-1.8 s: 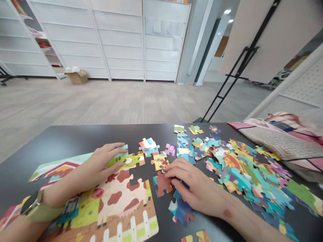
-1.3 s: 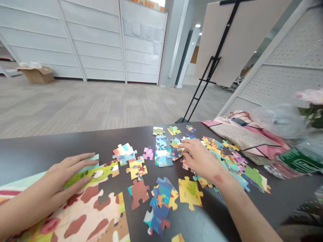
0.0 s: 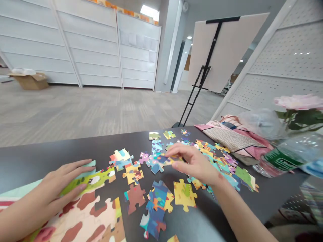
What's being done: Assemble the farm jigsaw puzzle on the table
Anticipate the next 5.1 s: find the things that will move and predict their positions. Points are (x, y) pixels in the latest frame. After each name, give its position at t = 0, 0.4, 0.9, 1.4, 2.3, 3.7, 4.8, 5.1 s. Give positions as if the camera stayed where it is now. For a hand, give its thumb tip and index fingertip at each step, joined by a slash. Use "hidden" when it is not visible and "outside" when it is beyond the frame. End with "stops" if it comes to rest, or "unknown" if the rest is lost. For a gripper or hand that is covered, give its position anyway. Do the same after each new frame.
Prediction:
light blue spotted puzzle section: (157, 146) (157, 146) (157, 146) (157, 146) (157, 146) (157, 149) (201, 192) (202, 201)
dark blue and teal puzzle piece: (162, 159) (141, 184) (141, 184) (141, 184) (141, 184) hidden hidden hidden
left hand: (86, 182)/(96, 169) (85, 183)/(95, 169) (86, 181)/(95, 168) (85, 183)/(94, 167) (85, 184)/(96, 167) (87, 180)/(98, 168) (168, 180)/(173, 174) (175, 193)/(174, 179)
right hand: (171, 164)/(165, 159) (178, 159)/(166, 149) (179, 148)/(175, 148) (173, 165)/(170, 165) (164, 166)/(151, 165) (157, 157)/(158, 145) (192, 187)/(201, 180) (191, 180)/(193, 175)

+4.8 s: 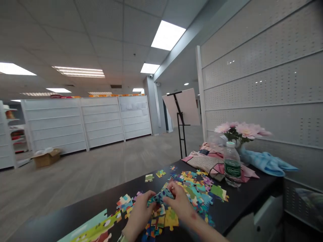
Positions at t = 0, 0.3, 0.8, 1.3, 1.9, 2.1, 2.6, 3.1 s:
orange lion puzzle section: (168, 186) (168, 186) (168, 186) (168, 186) (168, 186) (165, 190) (164, 182) (160, 191)
light blue spotted puzzle section: (163, 196) (163, 201) (165, 198) (157, 202) stops
left hand: (154, 205)/(158, 199) (157, 210)/(158, 203) (160, 201)/(157, 213) (155, 209)/(156, 203) (155, 211)/(157, 203) (154, 208)/(156, 201) (144, 201)/(146, 197) (151, 199)/(147, 184)
right hand: (165, 200)/(169, 194) (165, 197)/(169, 195) (167, 194)/(171, 194) (178, 197)/(180, 185) (165, 222)/(160, 204) (172, 201)/(167, 190) (166, 179)/(167, 178) (159, 184)/(159, 183)

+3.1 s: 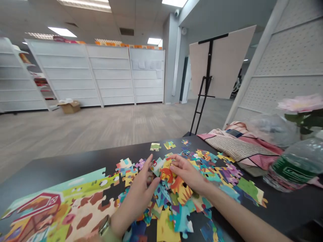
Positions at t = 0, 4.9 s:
orange lion puzzle section: (172, 179) (166, 170)
left hand: (156, 176)/(152, 157) (100, 164)/(110, 162)

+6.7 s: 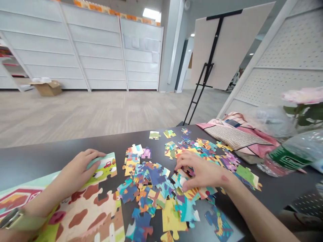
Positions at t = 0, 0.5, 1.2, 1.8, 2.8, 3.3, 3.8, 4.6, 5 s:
orange and yellow striped puzzle piece: hidden (184, 181) (190, 161) (183, 161) (184, 157) outside hidden hidden hidden
red and blue puzzle piece: hidden hidden hidden hidden hidden hidden hidden (192, 188) (200, 171)
right hand: (181, 192)/(178, 174) (182, 170)/(178, 162) (183, 172)/(182, 160) (179, 160)/(176, 155) (180, 157)/(176, 153) outside (186, 227)/(167, 204) (201, 201)/(190, 192) (211, 181)/(204, 175)

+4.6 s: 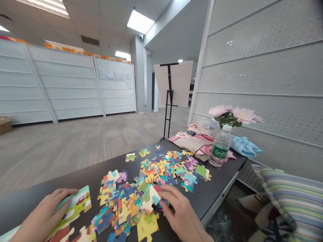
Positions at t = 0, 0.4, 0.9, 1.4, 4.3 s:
red and blue puzzle piece: (158, 192) (164, 177) hidden hidden hidden
right hand: (165, 200)/(157, 196) (171, 182)/(168, 179) (169, 187)/(163, 181) (164, 204)/(158, 198) (178, 178)/(170, 179)

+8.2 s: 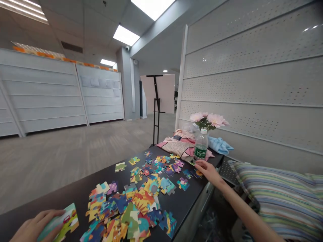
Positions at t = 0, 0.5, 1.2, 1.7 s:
right hand: (196, 165)/(193, 164) (178, 174)/(177, 161) (189, 159)/(184, 160) (174, 173)/(174, 164)

